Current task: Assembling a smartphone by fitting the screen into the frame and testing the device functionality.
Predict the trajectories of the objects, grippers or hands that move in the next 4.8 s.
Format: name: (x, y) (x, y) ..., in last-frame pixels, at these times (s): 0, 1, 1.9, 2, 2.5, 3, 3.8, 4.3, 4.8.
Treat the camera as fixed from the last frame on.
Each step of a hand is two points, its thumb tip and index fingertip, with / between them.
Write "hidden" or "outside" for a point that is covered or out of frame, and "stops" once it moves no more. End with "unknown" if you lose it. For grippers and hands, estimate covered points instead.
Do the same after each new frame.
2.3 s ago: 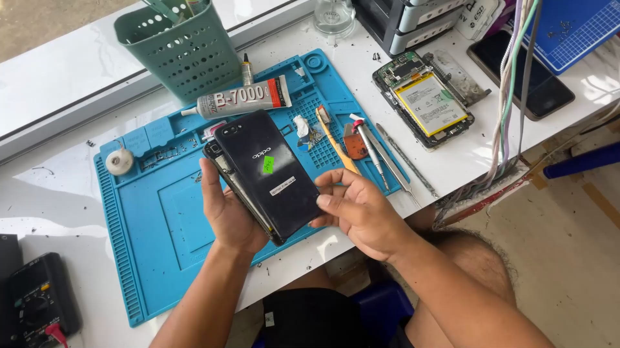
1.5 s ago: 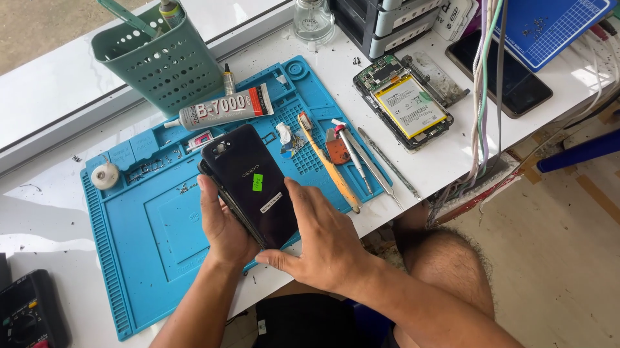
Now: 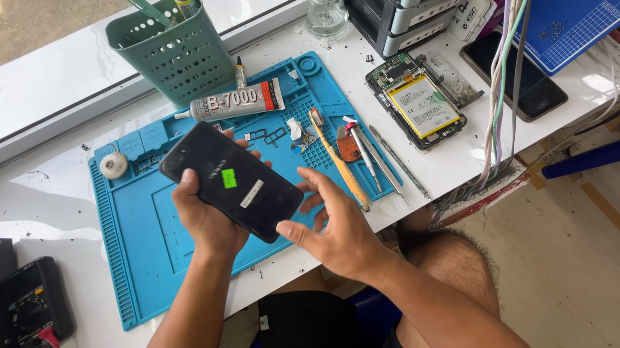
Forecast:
black Oppo smartphone: (232, 182) (244, 174) (247, 190) (245, 190) (267, 212) (272, 217) (274, 215) (287, 227) (288, 228)
dark phone back cover with green sticker: (232, 182) (244, 174) (243, 192) (241, 192) (264, 212) (270, 217) (279, 227) (286, 235) (289, 239)
left hand: (191, 175)/(229, 136) (196, 160)/(238, 143) (210, 158)/(249, 174) (210, 157)/(246, 164) (259, 182)/(268, 187) (271, 194)/(273, 189) (302, 230)/(261, 219) (276, 226)/(279, 224) (267, 225)/(281, 223)
right hand: (281, 225)/(300, 169) (267, 221)/(266, 212) (274, 244)/(304, 259) (276, 243)/(304, 257) (276, 240)/(305, 247) (286, 235)/(295, 236) (302, 212)/(269, 204) (308, 226)/(317, 238) (315, 235)/(323, 239)

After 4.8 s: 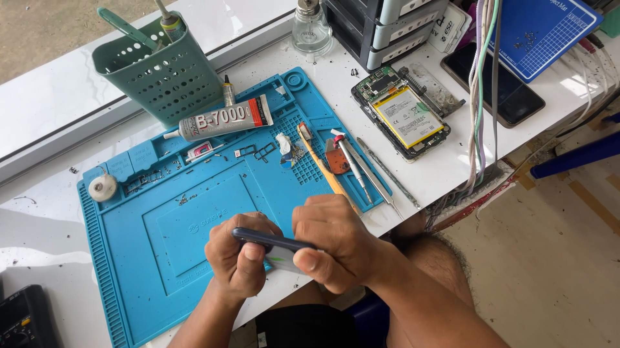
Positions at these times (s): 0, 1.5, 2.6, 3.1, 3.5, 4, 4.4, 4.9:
black Oppo smartphone: (276, 246) (260, 260) (279, 258) (281, 267) (271, 271) (257, 263) (257, 213) (270, 201)
dark phone back cover with green sticker: (277, 257) hidden (276, 259) (278, 267) (271, 251) (263, 230) (257, 213) (270, 201)
left hand: (255, 244)/(270, 240) (243, 185)/(269, 211) (251, 196)/(268, 222) (265, 189)/(289, 222) (269, 186)/(289, 227) (246, 181)/(270, 212) (203, 168)/(245, 178) (237, 182)/(255, 195)
right hand: (301, 254)/(311, 255) (253, 274)/(275, 271) (282, 236)/(301, 250) (281, 216)/(299, 248) (273, 212)/(286, 242) (238, 285)/(268, 271) (268, 217)/(265, 214) (272, 210)/(266, 197)

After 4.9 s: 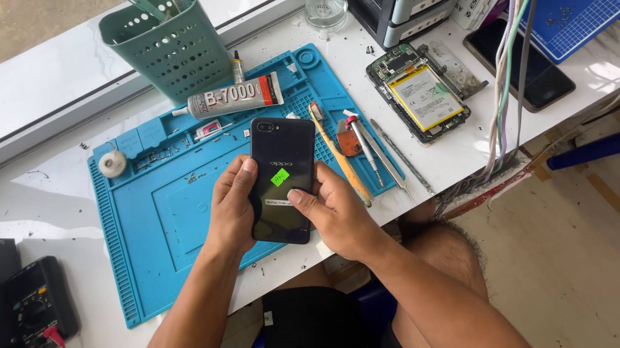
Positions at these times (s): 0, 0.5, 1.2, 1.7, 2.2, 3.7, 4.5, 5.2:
black Oppo smartphone: (283, 180) (304, 149) (328, 172) (331, 174) (338, 172) (250, 198) (249, 200) (245, 176)
dark phone back cover with green sticker: (283, 180) (304, 149) hidden hidden hidden hidden hidden hidden
left hand: (250, 159)/(268, 173) (272, 170)/(298, 155) (333, 238)/(317, 172) (347, 241)/(322, 175) (353, 249)/(317, 172) (208, 154)/(246, 170) (205, 150)/(236, 171) (228, 160)/(252, 153)
right hand: (286, 188)/(279, 175) (308, 162)/(303, 143) (338, 172)/(302, 151) (347, 169)/(293, 155) (369, 157)/(303, 160) (310, 176)/(280, 185) (338, 193)/(326, 187) (277, 220)/(276, 223)

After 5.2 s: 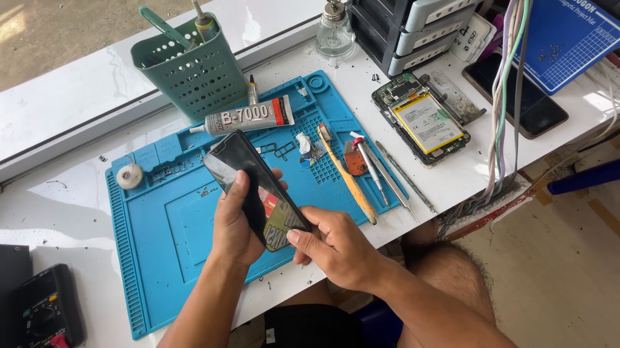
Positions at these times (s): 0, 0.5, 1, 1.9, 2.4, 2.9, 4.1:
black Oppo smartphone: (258, 191) (342, 151) (353, 150) (331, 176) (330, 177) (329, 178) (318, 178)
left hand: (243, 176)/(263, 170) (276, 152)/(280, 139) (286, 145)/(282, 142) (271, 133)/(268, 144) (273, 133)/(270, 144) (280, 135)/(280, 146) (284, 146)/(318, 134)
right hand: (287, 234)/(285, 237) (340, 164)/(336, 156) (353, 156)/(351, 154) (344, 192)/(336, 178) (343, 190)/(334, 176) (338, 194)/(328, 180) (325, 195)/(316, 189)

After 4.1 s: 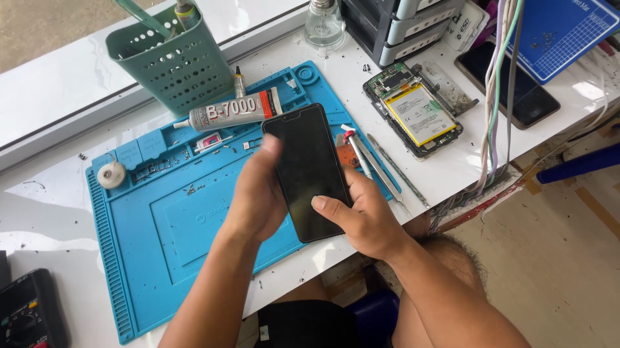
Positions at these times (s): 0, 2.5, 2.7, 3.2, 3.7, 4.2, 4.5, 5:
black Oppo smartphone: (308, 174) (300, 157) (298, 158) (294, 161) (299, 162) (292, 160) (287, 155) (286, 158)
left hand: (272, 140)/(308, 127) (328, 169)/(323, 169) (324, 170)/(319, 172) (319, 172)/(315, 164) (325, 172)/(322, 164) (313, 170)/(311, 156) (300, 162)/(303, 154) (306, 160)/(303, 166)
right hand: (315, 192)/(307, 185) (535, 27)/(528, 26) (541, 55)/(535, 55) (577, 53)/(568, 55) (550, 21)/(539, 26) outside/(567, 0) (468, 60)/(466, 47) (345, 162)/(339, 157)

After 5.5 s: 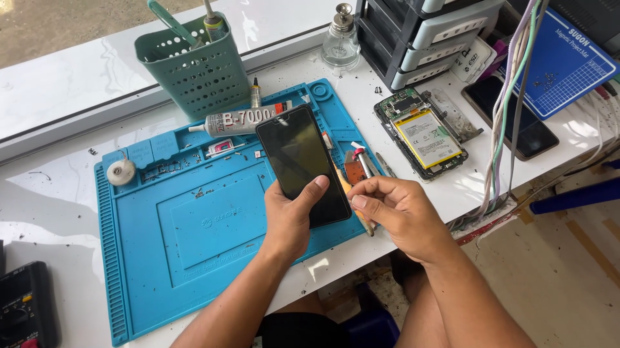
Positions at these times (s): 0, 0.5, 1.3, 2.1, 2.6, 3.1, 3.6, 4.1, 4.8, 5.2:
black Oppo smartphone: (303, 167) (301, 167) (299, 165) (301, 167) (302, 170) (312, 176) (305, 171) (300, 166) (305, 184) (317, 190)
left hand: (328, 173)/(321, 175) (327, 171)/(322, 177) (325, 168)/(319, 176) (327, 166)/(321, 178) (326, 171)/(321, 177) (336, 185)/(327, 190) (322, 181)/(321, 186) (319, 172)/(317, 176) (311, 172)/(309, 167) (323, 181)/(320, 171)
right hand: (354, 200)/(347, 200) (351, 197)/(346, 195) (346, 189)/(342, 188) (344, 189)/(344, 180) (344, 201)/(340, 191) (343, 222)/(341, 207) (336, 218)/(333, 201) (337, 217)/(337, 186) (407, 188)/(402, 170) (523, 24)/(534, 24)

